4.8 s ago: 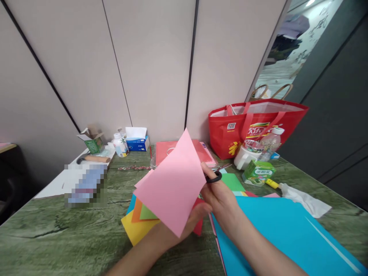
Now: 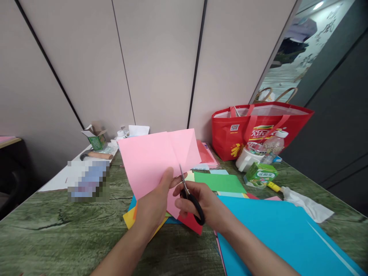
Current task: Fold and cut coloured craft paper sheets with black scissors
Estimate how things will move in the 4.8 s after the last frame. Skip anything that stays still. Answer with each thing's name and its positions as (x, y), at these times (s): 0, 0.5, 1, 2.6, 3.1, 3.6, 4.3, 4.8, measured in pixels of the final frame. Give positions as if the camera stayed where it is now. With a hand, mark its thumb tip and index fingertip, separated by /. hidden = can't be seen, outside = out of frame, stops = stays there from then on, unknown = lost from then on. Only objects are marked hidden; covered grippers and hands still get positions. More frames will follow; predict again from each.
pink paper sheet: (154, 163) (154, 162) (156, 163) (156, 162) (156, 162) (157, 162) (162, 164) (161, 164)
left hand: (171, 169)/(170, 168) (171, 168)/(170, 166) (174, 171)/(172, 170) (175, 173)/(174, 173) (176, 172)/(174, 173) (177, 173)/(175, 174) (178, 175)/(170, 172) (178, 174)/(169, 170)
right hand: (172, 204)/(176, 198) (172, 204)/(177, 200) (174, 205)/(174, 192) (174, 200)/(176, 192) (173, 199)/(175, 192) (174, 199)/(178, 192) (176, 199)/(184, 193) (175, 198)/(183, 193)

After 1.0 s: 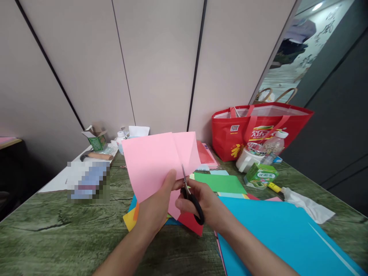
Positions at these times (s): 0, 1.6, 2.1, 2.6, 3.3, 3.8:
right hand: (174, 206)/(174, 193) (174, 201)/(176, 193) (173, 200)/(175, 193) (174, 200)/(178, 193) (176, 200)/(184, 193) (175, 199)/(183, 194)

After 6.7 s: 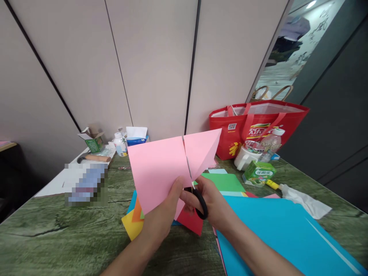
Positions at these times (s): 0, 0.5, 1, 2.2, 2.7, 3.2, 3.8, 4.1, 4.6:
black-handled scissors: (195, 193) (195, 192) (192, 198) (266, 194) (281, 230) (270, 222) (190, 180) (185, 180) (191, 171)
pink paper sheet: (162, 170) (162, 170) hidden (262, 227) (280, 254) (234, 224) stops
long pink paper strip: (179, 209) (179, 209) (179, 209) (179, 209) (163, 191) (165, 194) (164, 191) (165, 190) (171, 182)
right hand: (176, 195)/(178, 186) (177, 194)/(179, 187) (177, 208)/(177, 195) (252, 199)/(253, 199) (285, 239)/(274, 223) (254, 221)/(256, 216) (189, 189)/(188, 183) (185, 188)/(182, 182) (181, 174)/(184, 170)

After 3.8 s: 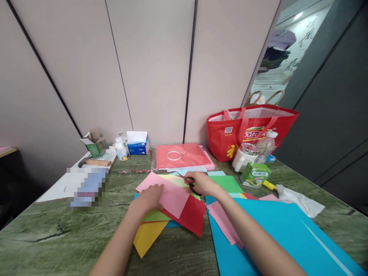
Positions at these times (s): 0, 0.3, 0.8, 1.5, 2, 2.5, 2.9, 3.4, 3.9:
black-handled scissors: (190, 182) (185, 182) (191, 173) (213, 179) (209, 189) (185, 220) (186, 218) (187, 221) (188, 224)
long pink paper strip: (166, 193) (166, 192) (172, 184) (175, 185) (157, 173) (159, 181) (165, 183) (169, 188) (171, 194)
left hand: (159, 209)/(166, 188) (161, 209)/(165, 190) (163, 190)/(161, 187) (169, 192)/(167, 186) (162, 180)/(156, 173) (168, 187)/(164, 184) (173, 192)/(172, 193) (175, 195)/(173, 198) (176, 195)/(173, 198)
right hand: (189, 191)/(188, 185) (185, 191)/(182, 184) (181, 176)/(184, 173) (202, 183)/(205, 175) (197, 191)/(198, 183) (173, 240)/(177, 222) (176, 233)/(177, 220) (176, 234)/(175, 221) (176, 241)/(176, 222)

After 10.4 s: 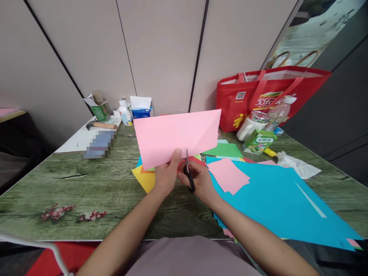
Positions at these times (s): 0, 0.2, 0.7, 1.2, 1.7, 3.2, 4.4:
long pink paper strip: (177, 138) (176, 138) (176, 138) (178, 140) (179, 140) (179, 139) (183, 141)
left hand: (179, 151)/(179, 153) (179, 151)/(178, 154) (179, 150)/(178, 155) (180, 153)/(178, 153) (181, 152)/(179, 153) (182, 152)/(181, 161) (183, 153)/(182, 153)
right hand: (174, 175)/(180, 174) (174, 175)/(179, 173) (174, 175)/(179, 174) (175, 175)/(182, 166) (176, 175)/(180, 165) (177, 173)/(183, 168) (177, 171)/(183, 164)

